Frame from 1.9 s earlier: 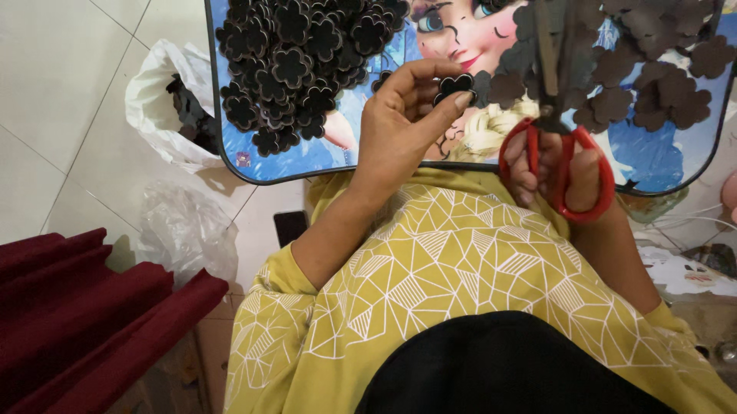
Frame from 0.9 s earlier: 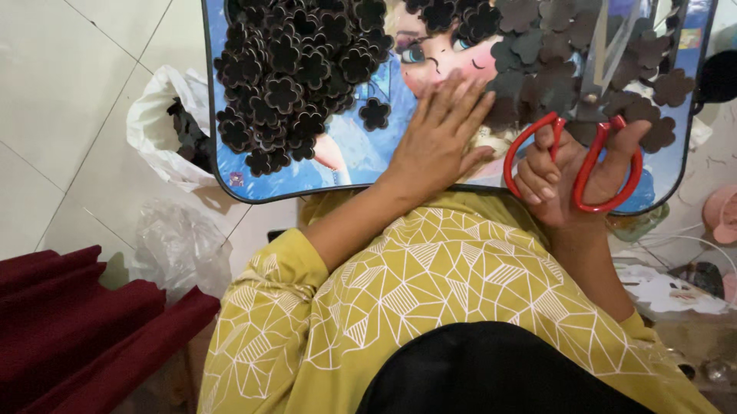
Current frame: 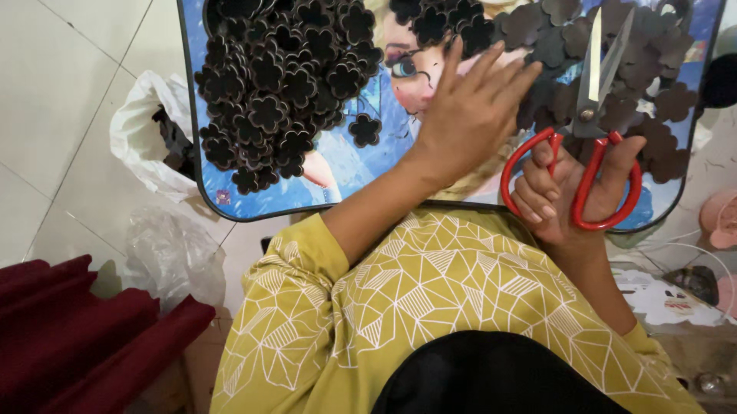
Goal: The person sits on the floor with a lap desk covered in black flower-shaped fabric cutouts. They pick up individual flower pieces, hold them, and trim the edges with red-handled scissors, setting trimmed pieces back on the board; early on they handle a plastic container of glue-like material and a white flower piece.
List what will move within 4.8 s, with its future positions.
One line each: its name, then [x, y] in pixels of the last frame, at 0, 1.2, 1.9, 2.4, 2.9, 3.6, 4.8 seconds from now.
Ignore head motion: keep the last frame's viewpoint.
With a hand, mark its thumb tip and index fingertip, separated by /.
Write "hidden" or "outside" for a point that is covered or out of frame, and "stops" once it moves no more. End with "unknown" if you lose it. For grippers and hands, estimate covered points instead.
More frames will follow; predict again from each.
red-handled scissors: [586, 120] [523, 172] [508, 184] [511, 184] [511, 181] [540, 166] [552, 158]
bunch of gray-brown flower cutouts: [550, 78] [574, 92] stops
left hand: [512, 110]/[534, 64] [475, 141]/[475, 114] [480, 152]/[478, 127] [487, 152]/[482, 126] [482, 150]/[480, 124] [475, 131]/[468, 105] [371, 144]/[356, 107]
right hand: [649, 147]/[553, 175] [549, 235]/[484, 200] [533, 242]/[481, 209] [534, 241]/[488, 214] [527, 237]/[492, 215] [582, 212]/[507, 202] [601, 207]/[519, 195]

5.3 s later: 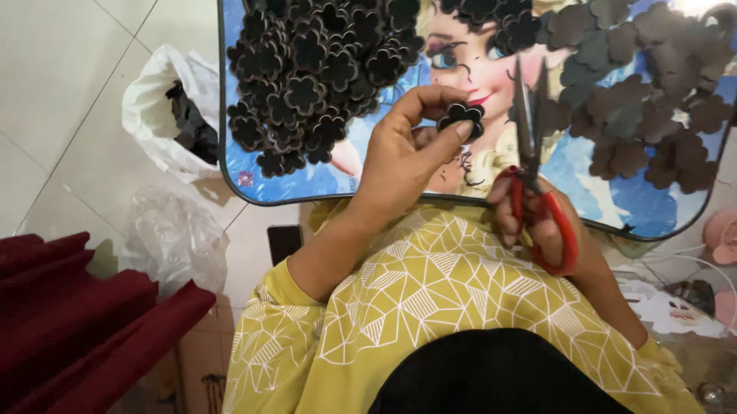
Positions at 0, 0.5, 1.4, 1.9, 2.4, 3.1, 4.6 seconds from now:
black flower cutout: [461, 122] [493, 137] [496, 142] [494, 141] [496, 140] [496, 139] [491, 131]
left hand: [466, 131]/[462, 96] [495, 143]/[488, 113] [498, 147]/[491, 118] [498, 148]/[493, 118] [498, 147]/[494, 116] [500, 147]/[495, 117] [495, 141]/[481, 89]
right hand: [547, 224]/[497, 199] [541, 242]/[489, 197] [541, 240]/[496, 201] [543, 236]/[500, 204] [545, 243]/[498, 200] [541, 240]/[502, 210] [546, 247]/[487, 203]

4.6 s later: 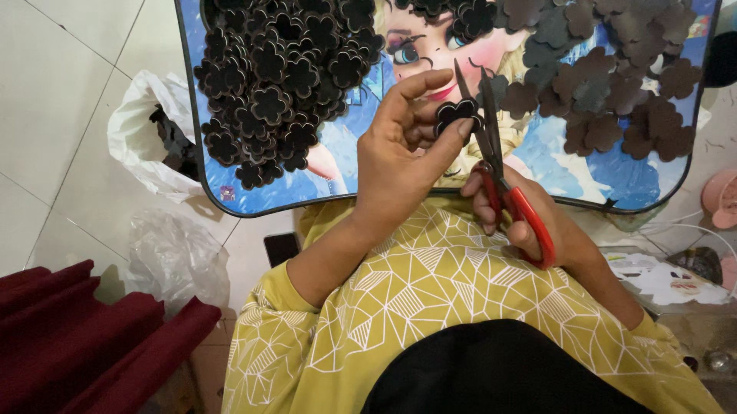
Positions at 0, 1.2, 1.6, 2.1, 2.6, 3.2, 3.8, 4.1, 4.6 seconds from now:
black flower cutout: [458, 120] [460, 124] [458, 122] [456, 122] [451, 125] [445, 126] [473, 142] [473, 146] [482, 144]
left hand: [465, 129]/[444, 78] [468, 135]/[451, 83] [466, 133]/[447, 77] [462, 134]/[443, 79] [459, 137]/[432, 68] [451, 131]/[426, 67] [475, 145]/[463, 120] [478, 150]/[465, 125] [483, 147]/[473, 123]
right hand: [524, 232]/[469, 193] [527, 228]/[480, 201] [524, 224]/[483, 203] [525, 229]/[476, 202] [522, 229]/[482, 207] [512, 228]/[484, 209] [534, 228]/[466, 192] [533, 229]/[469, 193] [531, 229]/[477, 193]

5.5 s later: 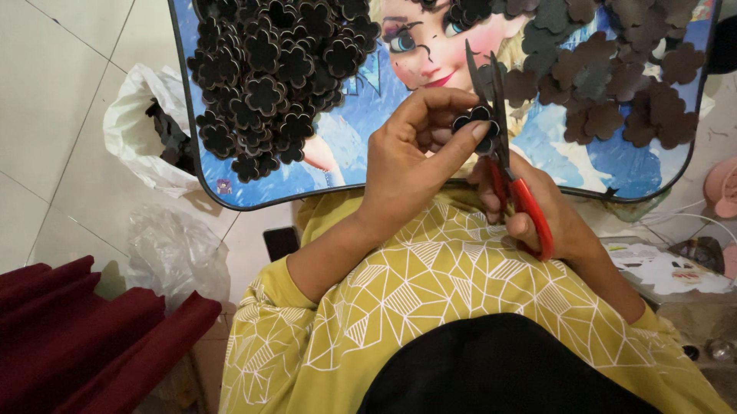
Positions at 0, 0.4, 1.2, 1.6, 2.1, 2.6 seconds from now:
black flower cutout: [476, 129] [477, 131] [464, 128] [455, 128] stops
left hand: [478, 131]/[471, 102] [481, 133]/[474, 104] [468, 130]/[457, 91] [458, 126]/[447, 84] stops
right hand: [521, 225]/[476, 176] [525, 221]/[480, 183] [522, 219]/[485, 193] [519, 220]/[489, 199] [528, 221]/[480, 194] [522, 222]/[486, 198]

